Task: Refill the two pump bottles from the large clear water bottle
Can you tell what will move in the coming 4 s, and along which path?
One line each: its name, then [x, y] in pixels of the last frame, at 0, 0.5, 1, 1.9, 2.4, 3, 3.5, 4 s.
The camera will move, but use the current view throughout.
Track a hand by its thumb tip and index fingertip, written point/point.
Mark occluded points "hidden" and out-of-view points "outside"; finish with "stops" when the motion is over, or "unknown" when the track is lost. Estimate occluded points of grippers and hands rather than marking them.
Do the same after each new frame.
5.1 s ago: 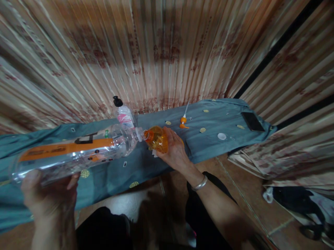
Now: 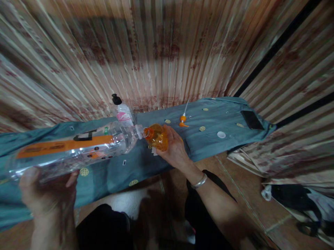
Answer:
large clear water bottle with orange label: [75, 151] [75, 151] [74, 152] [111, 152] [124, 152] [120, 152] [113, 151] [113, 150]
translucent orange pump bottle: [157, 137] [156, 137] [156, 137] [161, 135] [164, 133] [168, 135] [171, 136] [171, 135]
right hand: [159, 146]/[162, 126] [159, 146]/[163, 126] [159, 146]/[162, 126] [161, 144]/[165, 124] [162, 142]/[164, 126] [160, 138]/[167, 122] [164, 141]/[183, 116] [125, 179]/[146, 127]

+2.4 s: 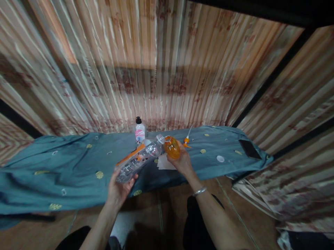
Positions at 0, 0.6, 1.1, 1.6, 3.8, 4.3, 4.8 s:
large clear water bottle with orange label: [139, 159] [136, 158] [132, 157] [133, 155] [128, 155] stops
translucent orange pump bottle: [172, 148] [174, 150] [177, 151] [177, 150] stops
left hand: [124, 169]/[126, 163] [122, 169]/[130, 164] [117, 171]/[128, 164] [121, 168]/[132, 163] [161, 179]/[157, 177] [128, 173]/[110, 164] [140, 168]/[126, 162]
right hand: [169, 155]/[172, 142] [168, 152]/[175, 141] [171, 155]/[187, 137] [142, 175]/[161, 140] [178, 153]/[191, 139] [178, 161]/[186, 147] [171, 164]/[178, 150]

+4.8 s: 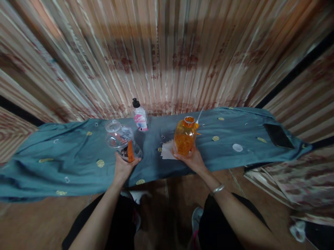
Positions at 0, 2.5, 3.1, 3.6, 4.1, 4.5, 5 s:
large clear water bottle with orange label: [124, 143] hidden hidden [101, 154] [96, 155] [96, 156] [91, 158]
translucent orange pump bottle: [185, 138] [171, 138] [166, 139] [165, 140] [167, 141] stops
right hand: [174, 154]/[184, 138] [170, 151]/[174, 136] [169, 154]/[170, 139] [168, 155]/[170, 138] [170, 153]/[172, 137] [168, 153]/[172, 137] [167, 154]/[170, 139]

